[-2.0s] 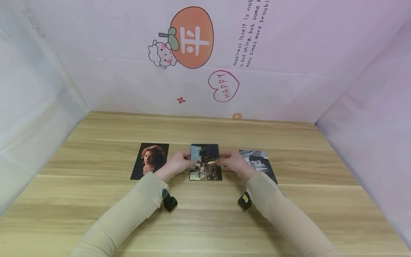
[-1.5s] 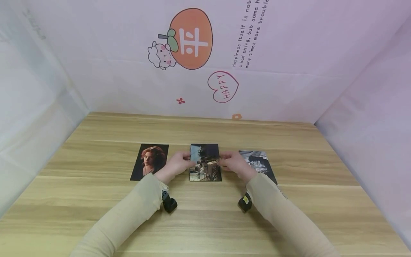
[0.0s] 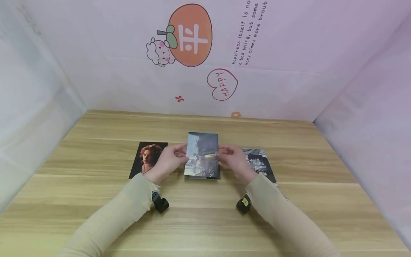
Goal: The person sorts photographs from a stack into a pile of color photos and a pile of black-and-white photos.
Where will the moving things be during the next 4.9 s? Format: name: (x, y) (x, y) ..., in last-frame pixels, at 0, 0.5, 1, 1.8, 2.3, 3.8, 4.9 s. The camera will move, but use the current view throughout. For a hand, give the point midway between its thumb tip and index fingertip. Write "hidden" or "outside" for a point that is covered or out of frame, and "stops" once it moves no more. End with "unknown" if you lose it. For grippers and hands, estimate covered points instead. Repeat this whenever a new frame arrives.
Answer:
color photo of an outdoor scene: (202, 154) (191, 153) (177, 154) (158, 157) (149, 159) stops
left hand: (192, 151) (180, 150) (166, 150) (147, 153) (139, 156) (138, 158) (165, 157)
right hand: (222, 151) (210, 150) (196, 149) (177, 153) (170, 156) (168, 158) (191, 155)

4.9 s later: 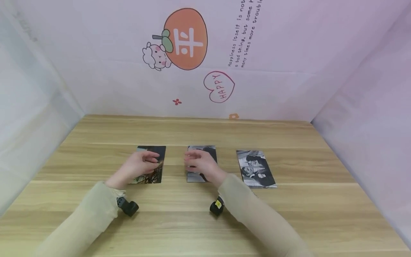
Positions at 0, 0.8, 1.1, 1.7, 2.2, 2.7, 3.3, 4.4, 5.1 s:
left hand: (163, 160) (185, 162) (190, 163) (193, 161) stops
right hand: (189, 157) (208, 158) (214, 158) (225, 154) (224, 157) (224, 157) (221, 158) (220, 158) (223, 156)

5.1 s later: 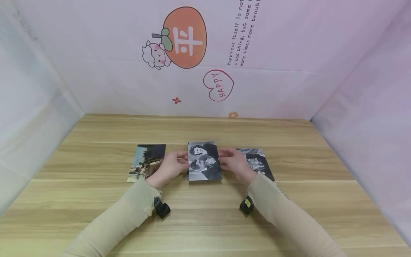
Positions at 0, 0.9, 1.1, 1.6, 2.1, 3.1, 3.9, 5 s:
black-and-white photo of a couple: (204, 161) (225, 160) (230, 158) (242, 159) (252, 163) (254, 167) stops
left hand: (193, 159) (213, 158) (219, 156) (231, 159) (241, 162) (244, 166) (243, 170) (243, 160)
right hand: (223, 155) (243, 153) (249, 150) (260, 152) (268, 157) (269, 162) (269, 162) (268, 155)

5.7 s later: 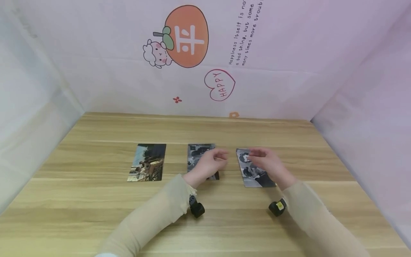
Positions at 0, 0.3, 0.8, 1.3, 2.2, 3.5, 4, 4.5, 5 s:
black-and-white photo of a group scene: (203, 161) (203, 161) (203, 161) (203, 161) (203, 161) (202, 162) (204, 161) (208, 161) (213, 161)
left hand: (232, 157) (223, 156) (211, 155) (199, 153) (193, 154) (193, 155) (196, 156) (197, 156) (201, 156)
right hand: (253, 154) (245, 154) (237, 155) (229, 154) (223, 156) (221, 156) (223, 155) (227, 156) (231, 154)

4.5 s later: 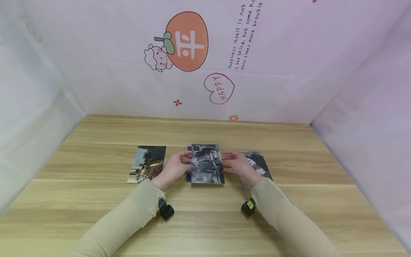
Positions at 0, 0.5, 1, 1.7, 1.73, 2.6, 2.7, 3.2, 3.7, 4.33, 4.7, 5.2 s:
black-and-white photo of a group scene: (207, 163) (212, 163) (218, 164) (239, 165) (240, 165) (254, 168) stops
left hand: (197, 158) (200, 158) (207, 159) (227, 161) (228, 161) (242, 164) (243, 164) (241, 165) (240, 165) (242, 166) (241, 165) (233, 162)
right hand: (226, 158) (230, 157) (237, 156) (256, 157) (257, 157) (269, 161) (270, 161) (271, 162) (269, 163) (269, 164) (270, 160) (260, 157)

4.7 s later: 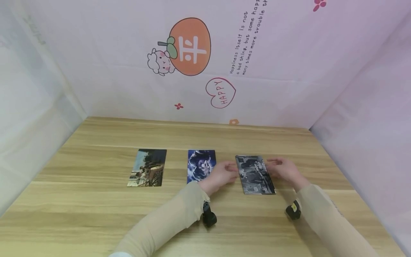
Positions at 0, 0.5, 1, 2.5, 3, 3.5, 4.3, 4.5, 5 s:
left hand: (241, 169) (234, 166) (223, 165) (193, 161) stops
right hand: (270, 165) (261, 161) (243, 163) (223, 163) stops

